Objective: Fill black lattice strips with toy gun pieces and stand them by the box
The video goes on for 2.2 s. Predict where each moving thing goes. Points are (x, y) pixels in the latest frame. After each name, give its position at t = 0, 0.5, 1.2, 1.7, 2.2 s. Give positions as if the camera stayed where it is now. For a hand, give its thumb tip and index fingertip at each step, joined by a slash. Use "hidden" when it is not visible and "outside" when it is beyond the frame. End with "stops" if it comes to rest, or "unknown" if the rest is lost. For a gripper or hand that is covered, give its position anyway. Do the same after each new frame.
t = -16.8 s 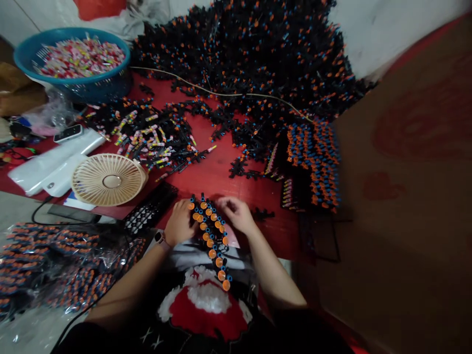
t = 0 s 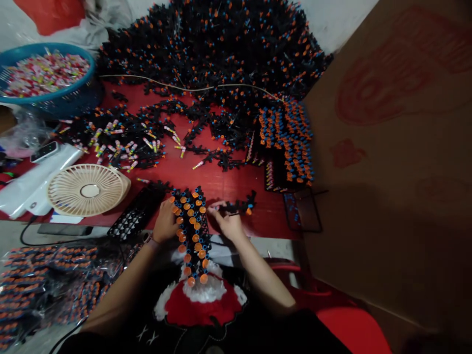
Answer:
black lattice strip filled with toy guns: (192, 231) (195, 235) (199, 240) stops
black toy gun piece: (155, 184) (155, 184) (155, 184) (165, 177) (174, 169)

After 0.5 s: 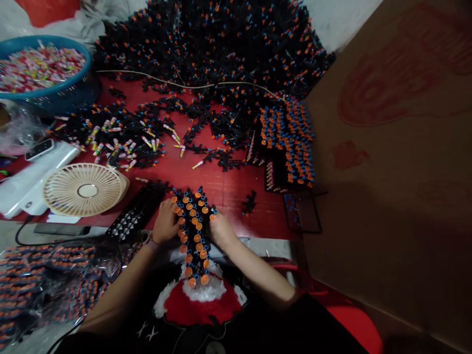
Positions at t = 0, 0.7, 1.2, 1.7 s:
black lattice strip filled with toy guns: (194, 235) (198, 240) stops
black toy gun piece: (153, 184) (153, 184) (163, 177) (173, 168)

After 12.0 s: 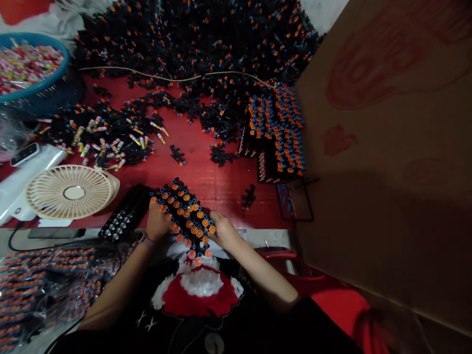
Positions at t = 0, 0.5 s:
right hand: (202, 228)/(204, 225) (188, 184)/(186, 171)

